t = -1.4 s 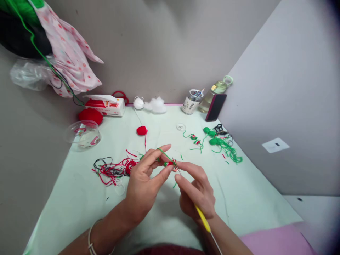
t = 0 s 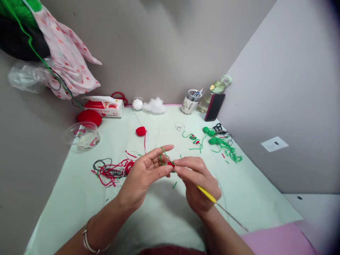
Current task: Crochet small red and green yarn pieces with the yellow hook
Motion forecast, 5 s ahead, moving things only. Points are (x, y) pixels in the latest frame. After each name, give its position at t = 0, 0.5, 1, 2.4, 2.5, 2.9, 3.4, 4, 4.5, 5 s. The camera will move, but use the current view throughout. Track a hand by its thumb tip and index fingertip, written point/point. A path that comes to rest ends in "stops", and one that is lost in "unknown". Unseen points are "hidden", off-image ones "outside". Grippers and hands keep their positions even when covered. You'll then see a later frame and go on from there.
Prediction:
yellow-handled crochet hook: (207, 194) (208, 171) (202, 213) (210, 191) (211, 193) (211, 180) (210, 167) (210, 155) stops
small red and green crochet piece: (171, 164) (170, 165) (164, 163) (177, 169) (177, 169) (178, 171) (174, 168) (171, 166) stops
left hand: (176, 165)/(173, 147) (173, 164)/(170, 147) (164, 162)/(171, 157) (181, 167)/(172, 146) (182, 168)/(170, 144) (181, 170)/(174, 149) (177, 165)/(175, 150) (173, 161)/(174, 153) stops
right hand: (182, 172)/(173, 169) (184, 164)/(178, 162) (180, 183)/(171, 177) (185, 170)/(181, 166) (184, 169)/(181, 167) (186, 163)/(182, 161) (189, 159)/(183, 157) (198, 152)/(192, 154) stops

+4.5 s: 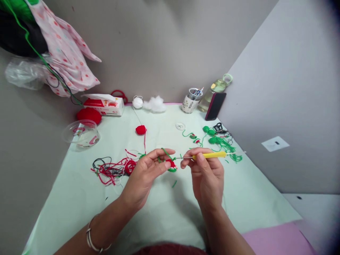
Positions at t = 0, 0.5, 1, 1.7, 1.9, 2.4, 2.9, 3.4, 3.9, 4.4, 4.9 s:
yellow-handled crochet hook: (210, 155) (211, 156) (211, 158) (214, 161) (214, 161) (212, 162) (212, 173) (210, 164) (200, 166) (207, 176) (213, 183)
small red and green crochet piece: (171, 165) (171, 166) (172, 166) (171, 166) (172, 167) (172, 168) (177, 171) (177, 170) (174, 163) (174, 165) (169, 160)
left hand: (174, 160)/(174, 153) (173, 159)/(174, 153) (174, 161)/(172, 160) (174, 160)/(172, 159) (174, 161)/(172, 159) (176, 162)/(174, 160) (180, 167)/(179, 155) (178, 165)/(176, 148) (174, 159)/(166, 140) (176, 163)/(168, 142) (167, 159)/(161, 140)
right hand: (198, 152)/(191, 155) (199, 153)/(192, 155) (198, 154)/(191, 156) (200, 157)/(193, 158) (198, 156)/(192, 157) (194, 158)/(188, 159) (189, 160)/(184, 159) (188, 158)/(184, 157) (180, 160)/(177, 159) (183, 162)/(176, 159) (190, 171)/(180, 167)

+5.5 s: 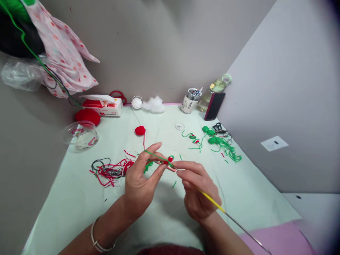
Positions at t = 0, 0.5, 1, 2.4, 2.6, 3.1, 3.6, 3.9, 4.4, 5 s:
yellow-handled crochet hook: (212, 200) (194, 203) (212, 183) (209, 191) (210, 186) (206, 168) (204, 164) (203, 168) (203, 165) (211, 171)
small red and green crochet piece: (169, 162) (171, 167) (164, 163) (160, 159) (158, 158) (163, 163) (174, 165) (174, 165) (172, 167) (168, 167)
left hand: (164, 162)/(161, 144) (177, 168)/(167, 141) (170, 162)/(162, 138) (162, 161)/(160, 134) (160, 160)/(161, 134) (171, 164)/(170, 144) (176, 162)/(168, 141) (176, 164)/(169, 142) (179, 164)/(172, 144) (174, 160)/(171, 144)
right hand: (184, 180)/(174, 175) (175, 176)/(167, 173) (185, 170)/(176, 169) (180, 174)/(170, 172) (182, 172)/(173, 171) (187, 164)/(178, 164) (185, 159)/(179, 158) (182, 161)/(178, 161) (184, 161)/(179, 160) (190, 163)/(183, 160)

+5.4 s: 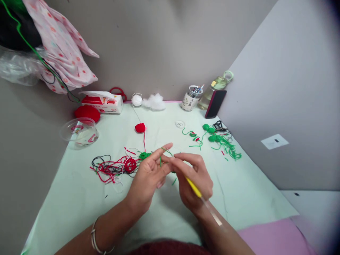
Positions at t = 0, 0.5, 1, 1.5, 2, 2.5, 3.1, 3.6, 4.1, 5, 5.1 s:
yellow-handled crochet hook: (193, 187) (204, 162) (200, 164) (204, 160) (205, 160) (200, 183) (211, 170) (203, 167) (206, 178) (202, 156) (203, 170)
small red and green crochet piece: (171, 164) (173, 163) (171, 165) (174, 165) (173, 169) (165, 173) (164, 169) (169, 175) stops
left hand: (178, 161)/(173, 143) (178, 159)/(174, 145) (175, 158)/(168, 138) (179, 161)/(174, 152) (177, 155)/(173, 157) (165, 151)/(163, 152) (169, 150)/(162, 150) (175, 156)/(167, 155) (169, 152)/(162, 151) (176, 156)/(169, 156) (174, 155)/(169, 154)
right hand: (179, 162)/(172, 160) (180, 159)/(173, 158) (185, 158)/(180, 158) (186, 156)/(181, 155) (186, 156)/(182, 155) (175, 169)/(164, 166) (189, 163)/(181, 161) (184, 162)/(176, 162) (181, 167)/(171, 163) (190, 156)/(182, 160) (181, 162)/(173, 162)

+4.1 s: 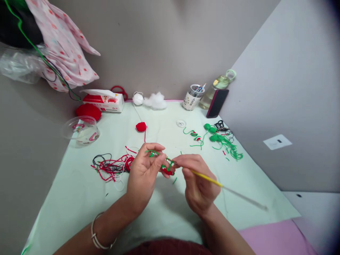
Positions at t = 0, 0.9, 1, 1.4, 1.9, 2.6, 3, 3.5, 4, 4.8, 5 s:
yellow-handled crochet hook: (207, 178) (203, 155) (204, 170) (217, 153) (181, 157) (195, 146) (182, 156) (180, 151) (180, 148) (173, 154) (175, 154)
small red and green crochet piece: (168, 170) (167, 172) (169, 172) (173, 172) (160, 158) (169, 158) (169, 154) (166, 157) (167, 158) (166, 155) (170, 156)
left hand: (170, 151)/(163, 150) (177, 155)/(170, 155) (175, 155)/(169, 154) (179, 161)/(173, 152) (167, 155)/(172, 153) (169, 153)/(169, 147) (168, 152)/(164, 147) (165, 157)/(162, 157) (166, 153)/(167, 158) (168, 154)/(164, 153) (172, 156)/(167, 156)
right hand: (182, 166)/(172, 163) (191, 156)/(182, 160) (181, 162)/(174, 161) (200, 145)/(194, 143) (168, 160)/(172, 169) (185, 143)/(177, 143) (168, 155)/(171, 151) (169, 160)/(167, 150) (172, 158)/(169, 150) (161, 159)/(163, 157) (164, 157)/(167, 161)

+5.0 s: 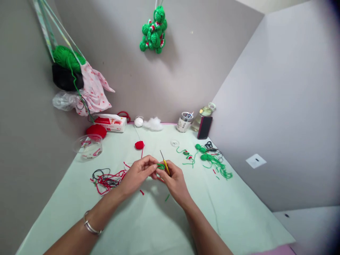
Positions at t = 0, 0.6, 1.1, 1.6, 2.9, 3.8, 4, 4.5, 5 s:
yellow-handled crochet hook: (166, 166) (169, 183) (162, 178) (175, 172) (176, 142) (179, 148) (174, 160) (170, 168) (168, 170)
small red and green crochet piece: (161, 167) (160, 186) (164, 177) (166, 171) hidden (181, 142) stops
small bundle of green yarn: (140, 164) (140, 164) (143, 175) (140, 173) (154, 184) (157, 184) stops
orange thread snips: (157, 178) (157, 178) (157, 178) (174, 167) (162, 174) stops
small white plastic ring: hidden hidden hidden hidden hidden (170, 154) (161, 166) hidden hidden
left hand: (162, 166)/(159, 168) (164, 193)/(158, 198) (148, 192)/(151, 188) (137, 174)/(138, 171) (151, 186)/(148, 182) (148, 180)/(146, 180) (156, 173)/(153, 175) (163, 171)/(162, 177) (162, 173)/(161, 179)
right hand: (157, 169)/(159, 173) (161, 183)/(170, 194) (164, 181)/(162, 175) (171, 170)/(169, 173) (173, 144)/(175, 141) (169, 149)/(170, 152) (161, 165)/(163, 165) (160, 175)/(157, 174) (157, 177)/(156, 177)

